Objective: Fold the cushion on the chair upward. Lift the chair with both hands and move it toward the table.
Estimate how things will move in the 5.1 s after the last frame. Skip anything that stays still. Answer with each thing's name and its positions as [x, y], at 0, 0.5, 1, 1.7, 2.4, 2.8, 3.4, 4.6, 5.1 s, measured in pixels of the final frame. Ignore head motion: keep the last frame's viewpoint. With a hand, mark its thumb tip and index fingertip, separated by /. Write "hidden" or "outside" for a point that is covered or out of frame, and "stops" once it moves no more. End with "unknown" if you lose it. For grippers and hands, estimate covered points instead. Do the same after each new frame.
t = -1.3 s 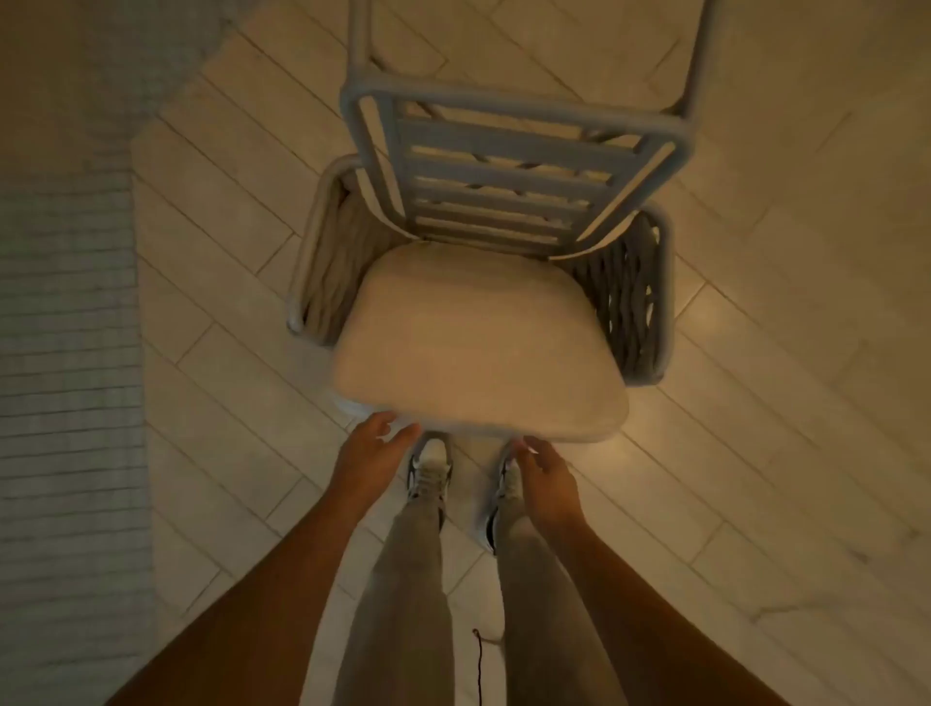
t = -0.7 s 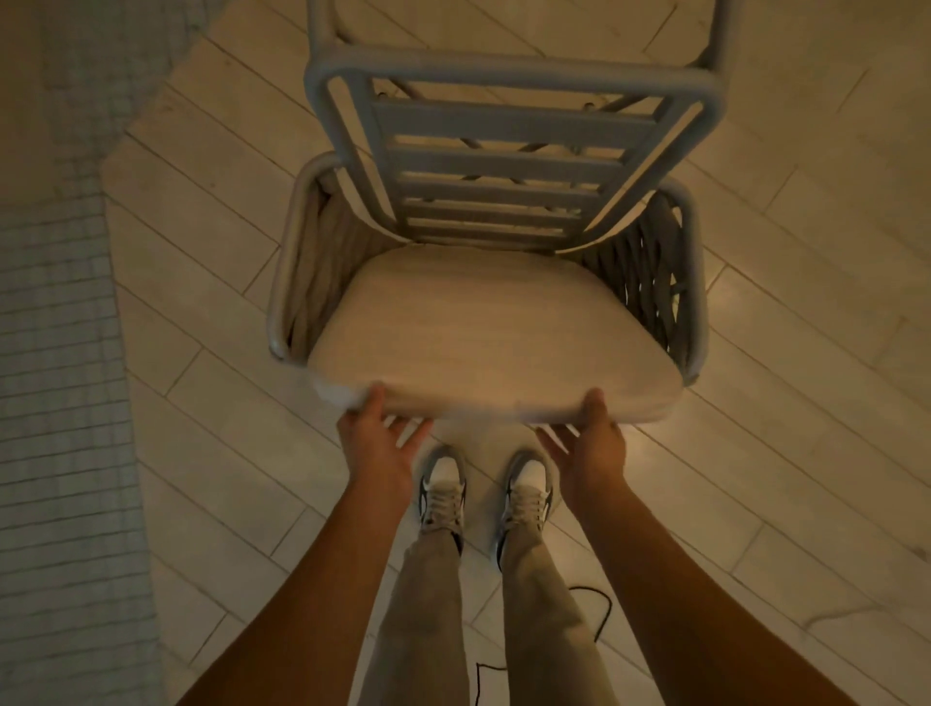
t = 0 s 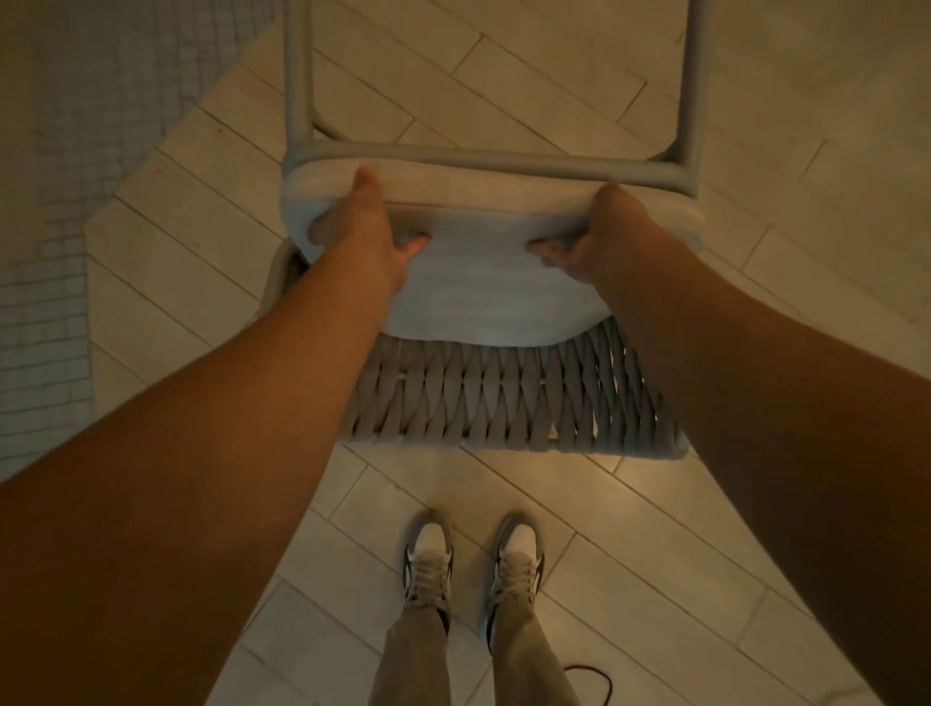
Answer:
beige seat cushion: [487, 255] [490, 216] [490, 216] [495, 201] [469, 30] outside outside outside [123, 87]
gray woven armchair: [484, 320] [484, 320] [484, 320] [483, 326] [487, 190] outside outside outside [68, 29]
left hand: [369, 164]/[351, 204] [382, 447]/[379, 449] [382, 428]/[381, 424] [369, 419]/[355, 421] [297, 344]/[302, 366] [226, 31]/[195, 69] outside outside/[73, 20] outside
right hand: [603, 171]/[589, 228] [576, 448]/[574, 453] [545, 431]/[549, 426] [558, 430]/[567, 428] [682, 304]/[688, 305] outside/[724, 1] outside outside outside

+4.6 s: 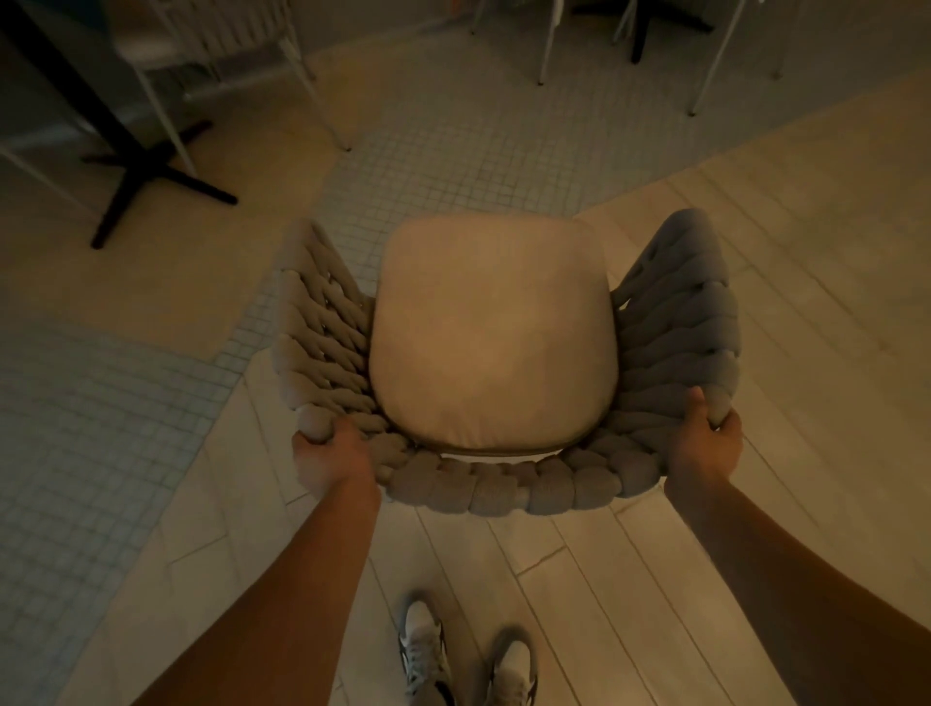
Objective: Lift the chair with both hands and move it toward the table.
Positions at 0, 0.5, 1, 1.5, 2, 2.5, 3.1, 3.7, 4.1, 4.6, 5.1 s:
beige seat cushion: [493, 332] [304, 371] [174, 420] [132, 410] [95, 359] [71, 280] [15, 206] outside stops
gray woven armchair: [498, 378] [301, 420] [163, 471] [116, 458] [70, 395] [42, 301] outside outside outside outside outside
left hand: [332, 418]/[317, 426] [124, 540]/[119, 546] outside outside outside outside outside outside outside outside outside
right hand: [692, 387]/[700, 390] [478, 369]/[498, 365] [340, 386]/[368, 375] [291, 368]/[325, 358] [237, 306]/[273, 302] [201, 230]/[233, 235] [117, 158]/[155, 169] [88, 121]/[122, 136] [86, 126]/[120, 142] [81, 119]/[117, 124] [80, 108]/[116, 117]

